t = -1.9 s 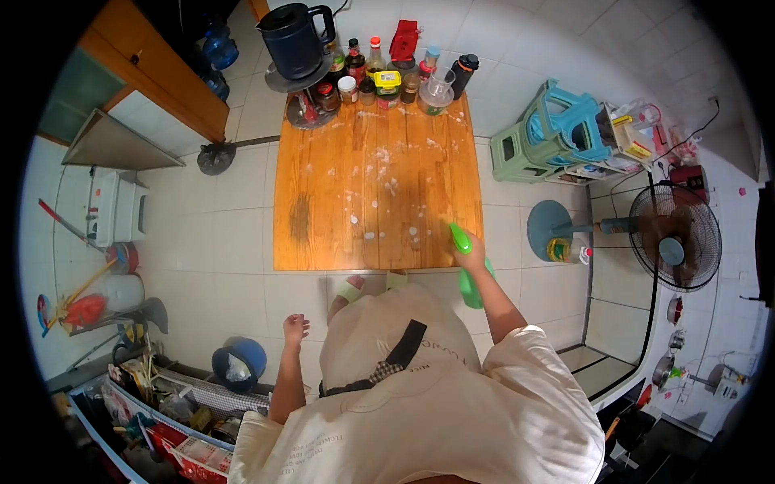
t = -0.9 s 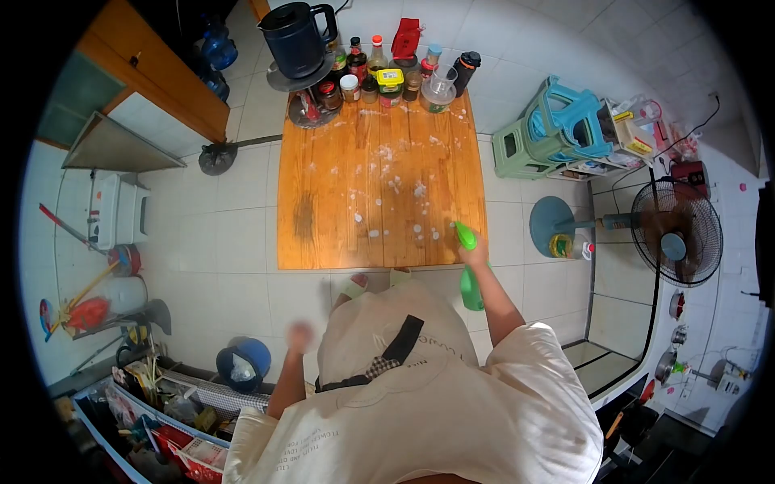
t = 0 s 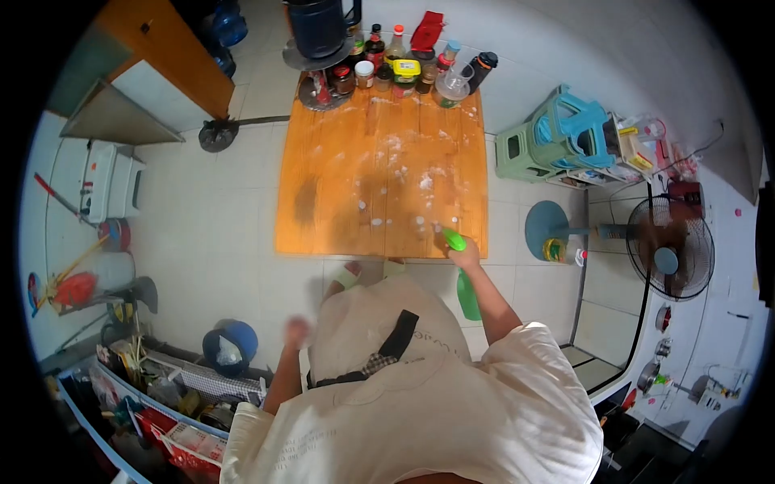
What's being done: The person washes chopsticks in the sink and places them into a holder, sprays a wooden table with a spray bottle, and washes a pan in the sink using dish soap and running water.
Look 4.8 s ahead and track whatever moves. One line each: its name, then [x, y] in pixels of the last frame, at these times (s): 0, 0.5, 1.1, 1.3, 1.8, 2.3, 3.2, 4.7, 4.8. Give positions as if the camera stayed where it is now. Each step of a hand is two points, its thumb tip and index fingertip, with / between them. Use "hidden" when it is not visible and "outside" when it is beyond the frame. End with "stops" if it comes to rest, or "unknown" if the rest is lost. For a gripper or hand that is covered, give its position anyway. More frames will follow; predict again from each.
green spray bottle: [464, 276] [386, 252] [388, 217] [403, 200] [462, 211] [484, 291] [384, 252] [439, 312] [446, 315]
left hand: [304, 319]/[303, 318] [291, 333]/[289, 331] [278, 329]/[279, 329] [276, 322]/[277, 323] [283, 324]/[283, 324] [283, 301]/[284, 302] [276, 311]/[276, 311] [269, 273]/[269, 274] [269, 266]/[269, 266]
right hand: [449, 250]/[448, 242] [357, 234]/[356, 223] [364, 179]/[367, 175] [380, 160]/[381, 159] [456, 170]/[458, 171] [485, 252]/[485, 251] [362, 224]/[364, 217] [445, 275]/[446, 269] [457, 279]/[458, 277]

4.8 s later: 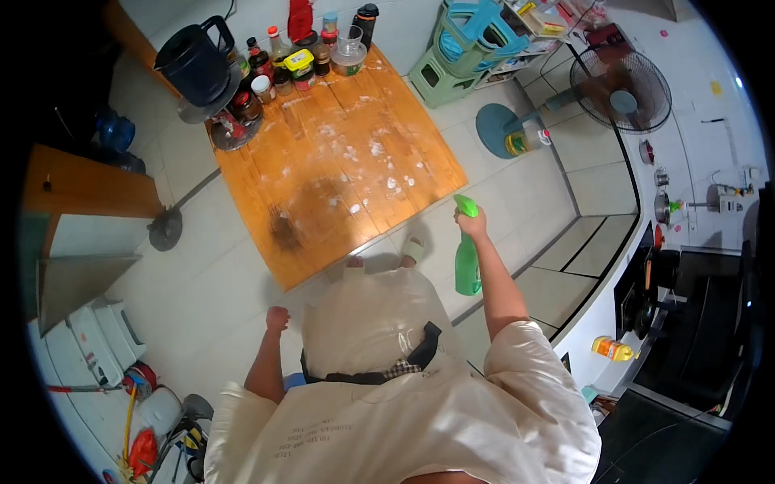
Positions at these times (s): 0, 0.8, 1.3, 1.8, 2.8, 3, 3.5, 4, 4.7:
green spray bottle: [467, 250] [574, 284] [608, 362] [603, 368] [603, 363] [600, 365] [611, 379] stops
left hand: [287, 310]/[287, 310] [436, 236]/[432, 241] [478, 222]/[473, 222] [554, 254]/[547, 254] [655, 281]/[655, 287] [629, 242]/[627, 246] [639, 264]/[638, 266] [651, 280]/[655, 273] [654, 272]/[654, 269]
right hand: [457, 214]/[456, 212] [583, 278]/[592, 266] [620, 364]/[624, 365] [614, 371]/[618, 372] [612, 371]/[608, 376] [604, 363]/[603, 374] [612, 375]/[614, 384] [611, 371]/[613, 374] [600, 362]/[601, 360]

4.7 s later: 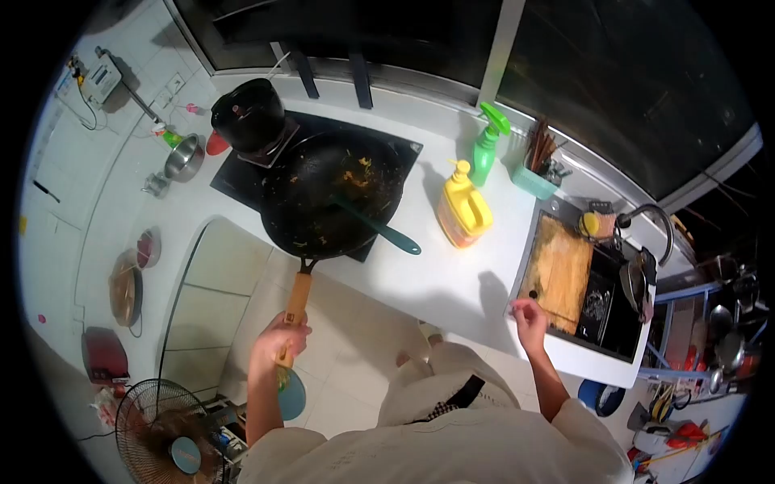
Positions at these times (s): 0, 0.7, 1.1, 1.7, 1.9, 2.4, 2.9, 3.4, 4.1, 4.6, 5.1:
black wok with wooden handle: [332, 196] [450, 326] [568, 330] [609, 325] [608, 315] [587, 304] stops
dark green spatula: [375, 225] [463, 378] [586, 374] [634, 355] [629, 346] [607, 325] [612, 325] [606, 322] [606, 331] stops
yellow dish soap pump bottle: [463, 208] [463, 208] [463, 208] [463, 208] [463, 208] [463, 208] [463, 208] [463, 208] [462, 207] [635, 316] [628, 356]
left hand: [308, 331]/[300, 325] [393, 475]/[387, 468] [531, 452]/[527, 445] [602, 390]/[599, 382] [604, 370]/[602, 363] [574, 345]/[571, 341] [576, 350]/[570, 343] [573, 329]/[565, 327] [465, 200]/[452, 195] [635, 322]/[643, 305] [626, 355]/[626, 349]
right hand: [519, 306]/[515, 306] [500, 450]/[509, 440] [606, 418]/[612, 412] [639, 385]/[643, 383] [634, 370]/[638, 369] [609, 351]/[611, 347] [615, 347]/[618, 342] [609, 348]/[612, 342] [625, 349]/[632, 340] [660, 356]/[667, 349] [644, 345]/[646, 341]

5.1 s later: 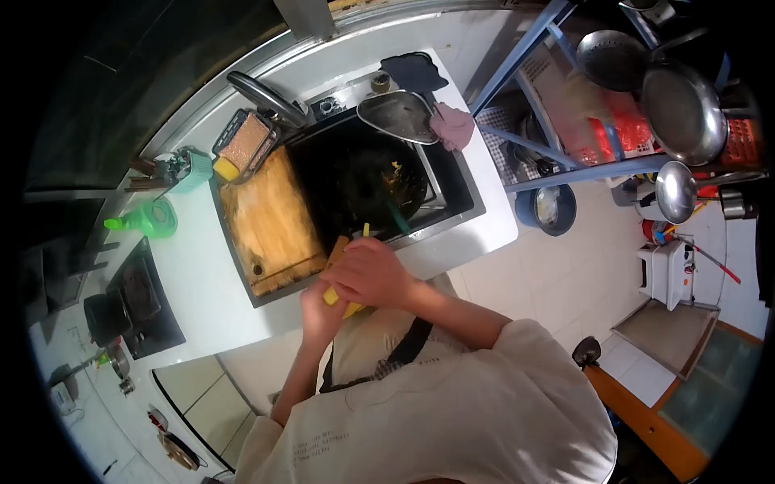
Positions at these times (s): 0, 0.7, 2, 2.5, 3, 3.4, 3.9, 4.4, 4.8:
yellow dish soap pump bottle: [348, 293] [342, 299] [348, 306] [347, 308] [347, 311] [347, 310] [330, 299] [215, 336] [243, 321]
left hand: [348, 291]/[341, 282] [342, 295]/[335, 285] [343, 299]/[336, 289] [339, 304]/[333, 298] [341, 306]/[332, 297] [339, 307]/[331, 298] [319, 319]/[305, 300] [209, 351]/[194, 342] [242, 343]/[223, 325]
right hand: [338, 280]/[331, 276] [329, 284]/[329, 281] [330, 296]/[336, 293] [326, 302]/[330, 299] [326, 307]/[332, 303] [323, 308]/[329, 304] [366, 275]/[361, 274] [388, 232]/[384, 228] [327, 283]/[315, 278]

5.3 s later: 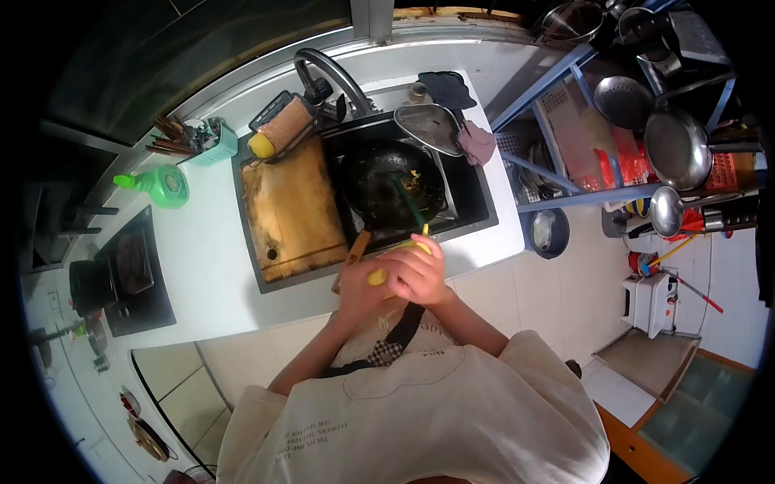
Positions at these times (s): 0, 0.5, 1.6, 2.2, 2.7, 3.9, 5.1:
dark green spatula: [411, 203] [411, 203] [411, 203] [411, 203] [409, 191] [391, 198] [413, 196]
yellow dish soap pump bottle: [387, 269] [379, 274] [196, 283] stops
left hand: [388, 277]/[389, 264] [378, 278]/[374, 268] [181, 287]/[173, 288] [208, 328]/[195, 326] [353, 269]/[343, 269] [357, 263]/[345, 264] [358, 261]/[345, 262]
right hand: [393, 269]/[386, 263] [380, 269]/[376, 262] [402, 201]/[393, 195] [357, 110]/[351, 107] [420, 213]/[420, 205] [399, 215]/[399, 212] [406, 219]/[413, 210]

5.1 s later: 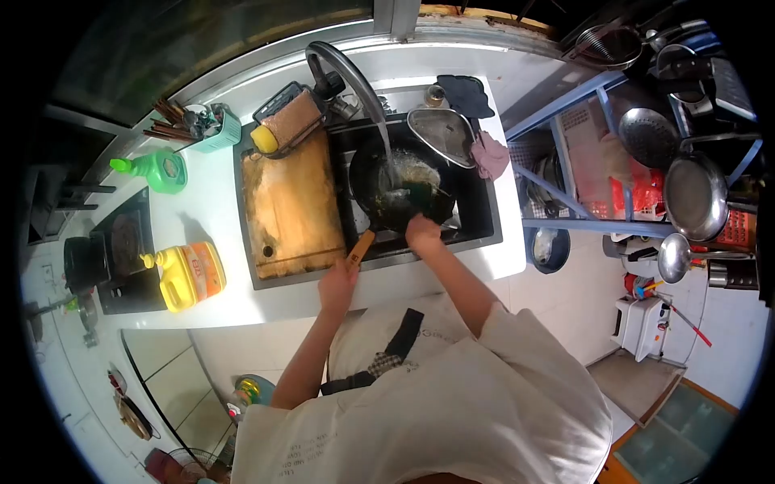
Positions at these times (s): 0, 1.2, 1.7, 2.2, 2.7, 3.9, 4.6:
dark green spatula: [419, 203] [392, 208] [391, 200] [409, 201] [409, 217] [397, 220] [386, 205]
right hand: [409, 228]/[417, 219] [394, 229]/[395, 223] [405, 212]/[405, 210] [428, 214]/[428, 212] [428, 224]/[427, 221] [415, 235]/[416, 231] [398, 226]/[398, 218]

